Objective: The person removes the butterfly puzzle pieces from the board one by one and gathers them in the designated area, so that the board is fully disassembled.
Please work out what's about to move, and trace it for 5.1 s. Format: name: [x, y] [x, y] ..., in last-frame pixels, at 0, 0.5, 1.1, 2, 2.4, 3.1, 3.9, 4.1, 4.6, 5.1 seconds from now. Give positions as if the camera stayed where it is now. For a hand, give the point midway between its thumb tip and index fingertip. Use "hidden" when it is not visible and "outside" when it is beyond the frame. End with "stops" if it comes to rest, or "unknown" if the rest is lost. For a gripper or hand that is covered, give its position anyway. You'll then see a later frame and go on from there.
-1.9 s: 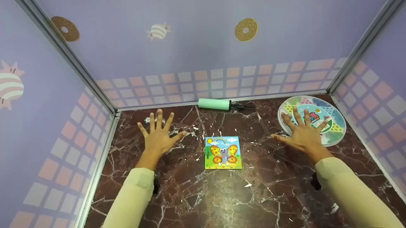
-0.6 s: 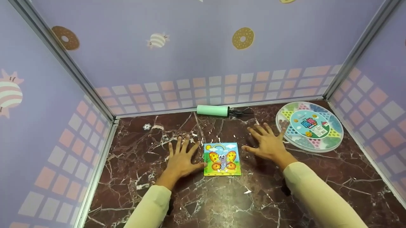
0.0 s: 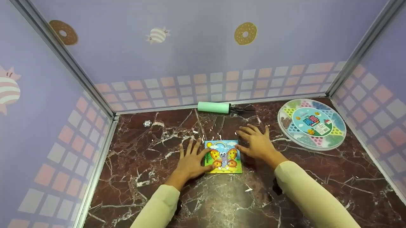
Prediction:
puzzle piece with yellow sun: [212, 146] [212, 146] [212, 146] [209, 146] [210, 147] [209, 146] [210, 147] [209, 146] [212, 146] [223, 142]
right hand: [234, 136] [224, 140] [216, 148] [209, 146] [208, 144] [209, 145] [207, 144] [207, 145] [210, 146] [222, 145]

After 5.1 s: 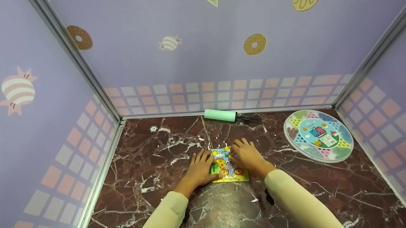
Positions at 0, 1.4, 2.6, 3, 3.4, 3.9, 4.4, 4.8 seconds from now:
puzzle piece with yellow sun: [230, 151] [256, 149] stops
right hand: [228, 153] [254, 152] [253, 151] [241, 148] [229, 152] [226, 155] [222, 154] [220, 154]

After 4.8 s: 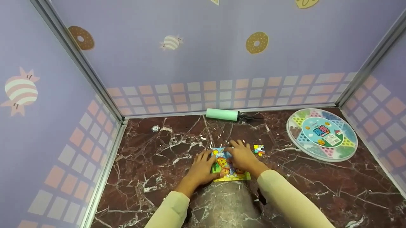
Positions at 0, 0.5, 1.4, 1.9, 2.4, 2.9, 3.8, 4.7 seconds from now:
blue puzzle piece with rainbow: [226, 153] [225, 153] [225, 153] [224, 153] [225, 153] [224, 153] [224, 151] [238, 150]
right hand: [222, 153] [222, 153] [222, 152] [223, 152] [222, 152] [221, 151] [222, 153] [237, 149]

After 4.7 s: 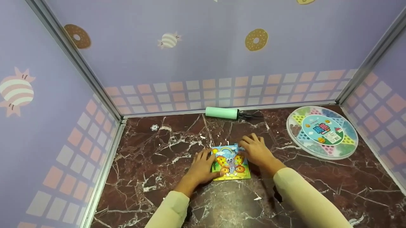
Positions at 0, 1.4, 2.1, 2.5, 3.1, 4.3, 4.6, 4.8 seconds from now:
blue puzzle piece with rainbow: [238, 148] [268, 146] [268, 147] [272, 146] [270, 146] stops
right hand: [236, 148] [264, 143] [265, 146] [270, 144] [267, 144] [239, 149] [235, 150] [234, 149]

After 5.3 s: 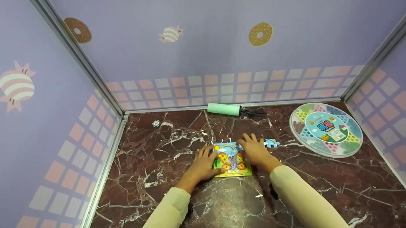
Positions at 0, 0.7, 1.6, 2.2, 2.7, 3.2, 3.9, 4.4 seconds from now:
puzzle piece with cloud and wing tip: [239, 148] [239, 146] [238, 147] [239, 148] [240, 148] [240, 148] [244, 145] [251, 144]
right hand: [236, 146] [236, 145] [236, 147] [235, 147] [234, 146] [235, 147] [239, 143] [246, 141]

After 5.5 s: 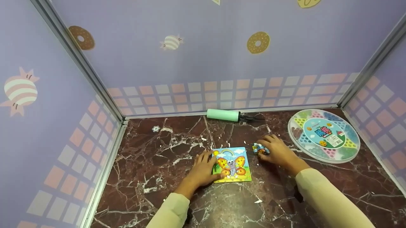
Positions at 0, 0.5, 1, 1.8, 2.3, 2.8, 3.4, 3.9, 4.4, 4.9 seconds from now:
puzzle piece with cloud and wing tip: [261, 148] [265, 148] [273, 147] [284, 148] stops
right hand: [255, 146] [261, 145] [269, 145] [280, 145] [247, 142] [218, 156] [215, 165] [214, 165] stops

